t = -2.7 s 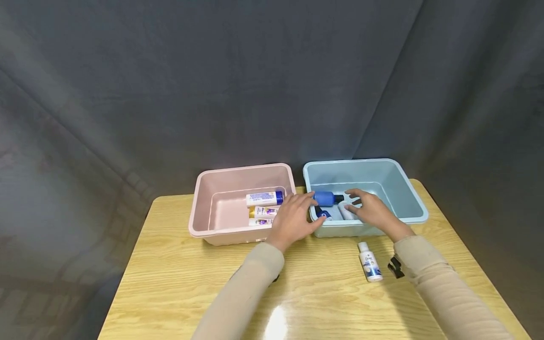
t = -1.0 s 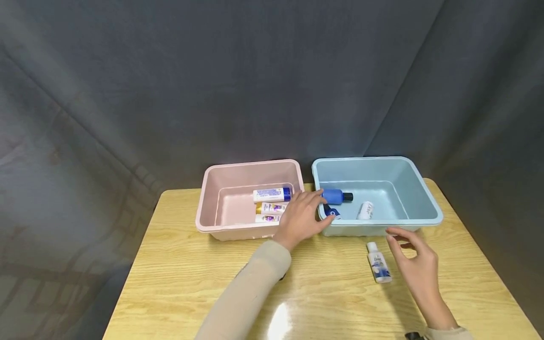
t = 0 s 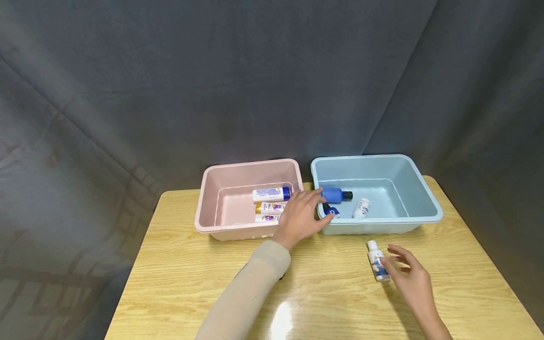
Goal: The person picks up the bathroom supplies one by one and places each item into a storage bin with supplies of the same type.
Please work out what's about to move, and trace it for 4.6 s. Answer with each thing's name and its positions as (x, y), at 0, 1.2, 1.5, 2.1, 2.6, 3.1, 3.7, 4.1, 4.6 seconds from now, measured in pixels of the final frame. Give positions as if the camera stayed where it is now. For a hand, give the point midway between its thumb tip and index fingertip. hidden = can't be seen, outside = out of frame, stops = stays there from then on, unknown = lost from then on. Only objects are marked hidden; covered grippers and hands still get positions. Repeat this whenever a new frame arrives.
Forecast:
white Dove bottle with blue label: (377, 261) (377, 258) (377, 258) (380, 258) (382, 257) (387, 256) (396, 255) (402, 254) (410, 251)
right hand: (391, 253) (381, 258) (380, 258) (383, 258) (387, 258) (392, 256) (401, 255) (407, 253) (415, 247)

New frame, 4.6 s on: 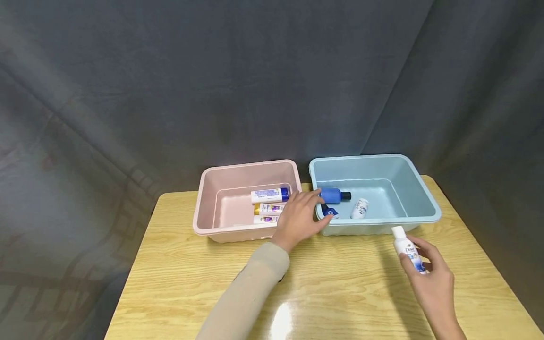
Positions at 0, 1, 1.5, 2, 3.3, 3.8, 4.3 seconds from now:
white Dove bottle with blue label: (409, 251) (411, 224) (409, 215) (407, 205) (401, 187) stops
right hand: (413, 248) (416, 222) (414, 213) (412, 202) (406, 186) stops

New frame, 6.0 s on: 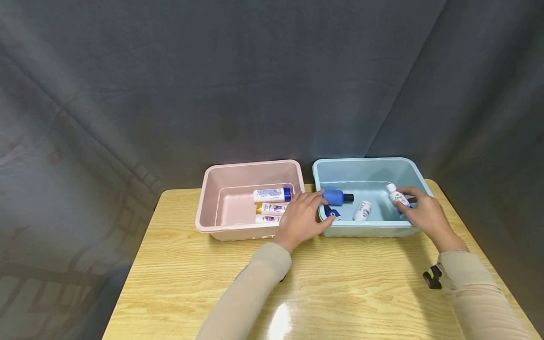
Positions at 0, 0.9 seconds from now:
white Dove bottle with blue label: (399, 198) (379, 211)

